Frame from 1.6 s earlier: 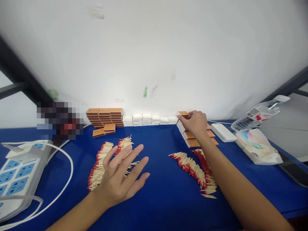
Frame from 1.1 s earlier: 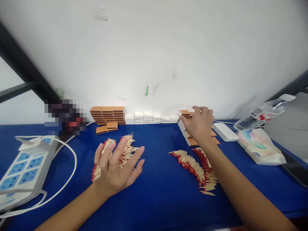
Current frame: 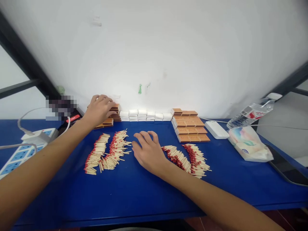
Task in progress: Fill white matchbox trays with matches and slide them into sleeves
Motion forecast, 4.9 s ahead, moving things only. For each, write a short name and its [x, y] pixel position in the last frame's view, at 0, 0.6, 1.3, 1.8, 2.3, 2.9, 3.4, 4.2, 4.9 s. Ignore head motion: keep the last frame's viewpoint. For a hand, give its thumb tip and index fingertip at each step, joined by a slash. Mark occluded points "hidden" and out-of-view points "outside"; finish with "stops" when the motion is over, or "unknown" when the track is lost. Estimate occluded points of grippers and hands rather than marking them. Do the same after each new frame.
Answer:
orange matchbox sleeve: [115, 106] [115, 105] [144, 163] [140, 161] stops
white matchbox tray: hidden hidden hidden [149, 138] [151, 144] stops
first pinch of red-tipped matches: hidden hidden hidden hidden [193, 183] [193, 183] [193, 184] [186, 182] [151, 146]
left hand: [115, 109]/[116, 106] [117, 105]/[117, 107] [143, 168]/[147, 166] [135, 152]/[137, 147] [136, 156]/[139, 153] [140, 165]/[146, 162] [141, 164]/[146, 162] [142, 166]/[147, 162] [139, 164]/[143, 160]
right hand: [135, 147]/[134, 145] [137, 143]/[137, 142] [144, 114]/[142, 113] [151, 141]/[151, 144] [174, 140]/[176, 140] [209, 173]/[211, 172] [197, 183]/[197, 186] [191, 181]/[193, 187] [154, 145]/[155, 147]

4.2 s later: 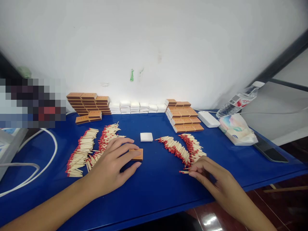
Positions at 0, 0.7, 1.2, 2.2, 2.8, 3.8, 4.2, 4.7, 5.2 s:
white matchbox tray: [146, 137] [146, 138] [148, 138] [141, 146] [139, 148] [143, 150] [140, 148] stops
first pinch of red-tipped matches: [185, 172] [146, 138] [148, 139] [141, 157] [143, 151] [144, 154] [140, 152] stops
left hand: [138, 160]/[143, 155] [135, 159]/[139, 154] [135, 158]/[139, 151] [137, 150]/[137, 143] [138, 152]/[135, 145] [138, 154]/[137, 148] [134, 152]/[135, 145] stops
right hand: [192, 170]/[194, 177] [149, 138]/[151, 140] [148, 143]/[149, 138] [146, 148]/[147, 147] [146, 151]/[152, 153] [146, 141]/[147, 144] [167, 132]/[169, 135] [163, 135]/[166, 138] [162, 137]/[165, 140]

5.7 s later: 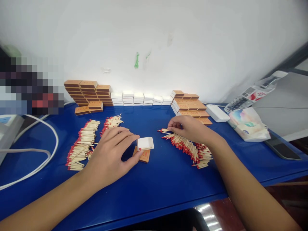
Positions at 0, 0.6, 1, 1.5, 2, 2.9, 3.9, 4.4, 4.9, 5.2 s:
second pinch of red-tipped matches: hidden hidden [167, 126] [165, 127] [166, 126] [163, 125] [144, 143] stops
right hand: [169, 129]/[170, 132] [169, 128]/[172, 131] [170, 127]/[172, 128] [170, 127]/[170, 130] [172, 127]/[173, 130] [168, 125]/[168, 128] [169, 125]/[169, 128] [168, 129]/[170, 131] [167, 129]/[167, 131] [166, 128]/[165, 128]

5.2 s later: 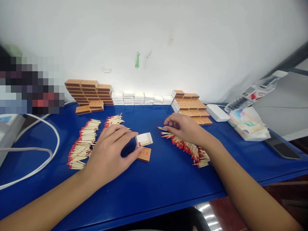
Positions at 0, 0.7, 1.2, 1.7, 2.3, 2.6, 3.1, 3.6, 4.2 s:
third pinch of red-tipped matches: [163, 129] [152, 131] [145, 141] [145, 142] [145, 142] [145, 143] hidden hidden hidden
fourth pinch of red-tipped matches: hidden hidden hidden [166, 135] [166, 134] [165, 134] [163, 131] stops
right hand: [166, 127]/[165, 127] [156, 130]/[157, 133] [163, 125]/[164, 128] [166, 131]/[169, 132] [166, 132]/[169, 133] [165, 131]/[170, 133] [163, 131]/[166, 133] stops

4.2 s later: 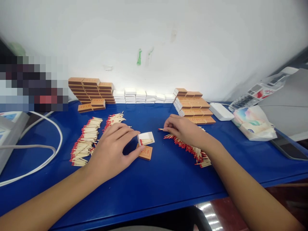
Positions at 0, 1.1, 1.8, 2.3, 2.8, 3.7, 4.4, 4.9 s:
fourth pinch of red-tipped matches: [163, 130] [146, 138] [146, 137] hidden hidden hidden hidden hidden
right hand: [164, 128]/[167, 131] [170, 132]/[171, 132] [168, 127]/[170, 131] [166, 129]/[166, 131] [166, 130]/[165, 131] [166, 127]/[170, 128] [168, 124]/[172, 127] [170, 123]/[171, 126]

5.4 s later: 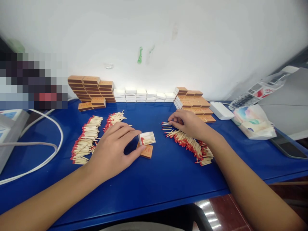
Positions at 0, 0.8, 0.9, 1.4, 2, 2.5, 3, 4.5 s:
fifth pinch of red-tipped matches: [167, 123] [148, 133] [147, 138] [147, 139] [146, 140] [146, 141] hidden [144, 142]
right hand: [170, 122]/[169, 124] [154, 130]/[154, 134] [152, 134]/[152, 137] [153, 138]/[154, 140] [151, 139]/[148, 140] [148, 141]/[147, 143] [148, 142]/[148, 144] [149, 143]/[142, 146]

